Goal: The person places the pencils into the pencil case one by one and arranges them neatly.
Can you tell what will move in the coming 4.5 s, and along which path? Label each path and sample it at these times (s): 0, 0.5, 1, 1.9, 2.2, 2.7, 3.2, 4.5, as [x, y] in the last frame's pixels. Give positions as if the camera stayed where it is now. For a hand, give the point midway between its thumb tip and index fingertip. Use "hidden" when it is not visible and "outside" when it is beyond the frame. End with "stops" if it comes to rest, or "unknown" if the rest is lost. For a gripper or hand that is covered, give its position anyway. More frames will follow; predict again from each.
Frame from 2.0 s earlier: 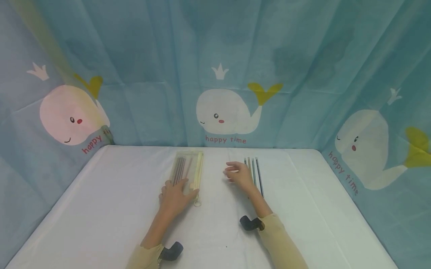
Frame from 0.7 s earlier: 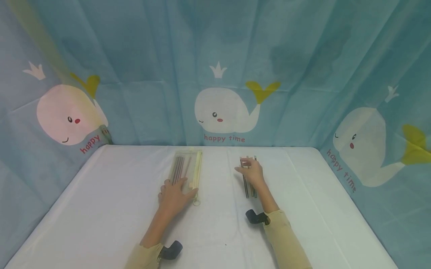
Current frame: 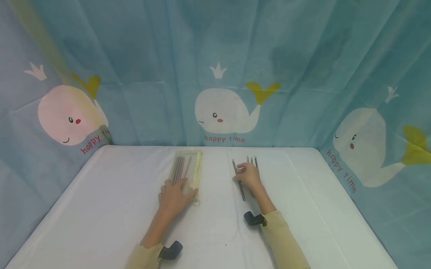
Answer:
black pencil: [238, 180] [237, 180] [236, 179] [236, 177] [233, 177] [229, 178] [223, 180] [208, 178]
right hand: [232, 173] [231, 175] [232, 174] [231, 172] [229, 171] [225, 172] [218, 173] [202, 172]

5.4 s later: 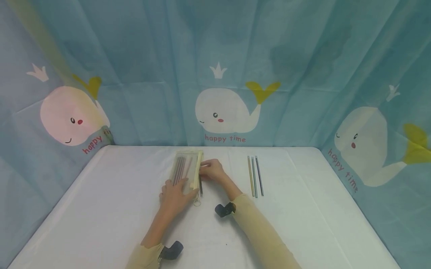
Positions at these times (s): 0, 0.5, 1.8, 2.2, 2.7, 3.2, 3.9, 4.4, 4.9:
black pencil: [199, 176] [190, 173] stops
right hand: [194, 169] [192, 170] [192, 170] [198, 171] [209, 170] [215, 170] [224, 167] [235, 163] [243, 162]

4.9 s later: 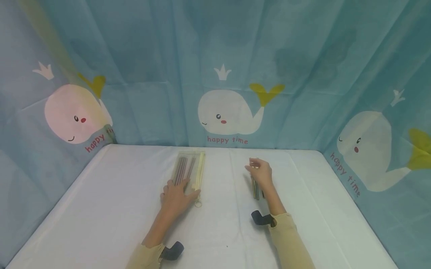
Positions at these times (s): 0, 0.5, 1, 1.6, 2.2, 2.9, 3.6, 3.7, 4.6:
yellow pencil: [253, 179] [252, 179] [246, 181] [244, 181] [244, 180] [241, 179] [233, 180] [232, 181] [222, 181]
right hand: [245, 163] [245, 166] [240, 173] [240, 175] [240, 174] [237, 173] [229, 174] [228, 174] [217, 175]

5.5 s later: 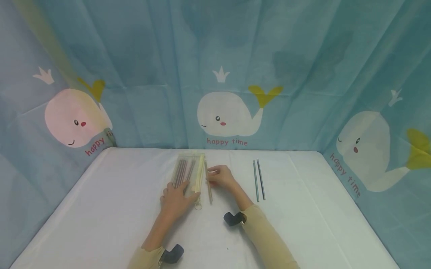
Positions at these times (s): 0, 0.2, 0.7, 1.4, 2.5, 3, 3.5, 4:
right hand: [203, 176] [200, 175] [196, 173] [193, 173] [198, 174] [207, 175] [218, 174] [224, 173]

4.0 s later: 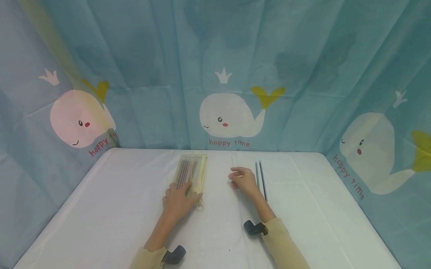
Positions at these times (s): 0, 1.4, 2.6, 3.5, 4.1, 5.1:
teal pencil: [258, 182] [258, 182] [249, 184] [246, 183] [239, 183] [220, 184]
right hand: [226, 174] [251, 169] [245, 179] [242, 177] [235, 176] [215, 177]

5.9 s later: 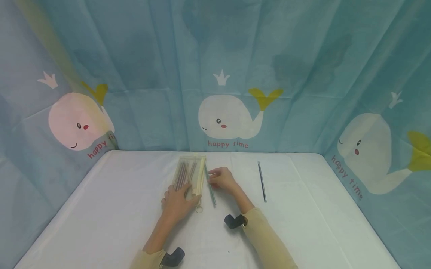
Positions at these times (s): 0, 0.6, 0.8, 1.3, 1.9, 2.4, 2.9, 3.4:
teal pencil: [209, 185] [203, 185] [201, 184] [194, 181] [193, 181] hidden hidden hidden
right hand: [204, 179] [198, 177] [196, 177] [192, 176] [192, 176] [196, 176] [205, 177] [217, 175]

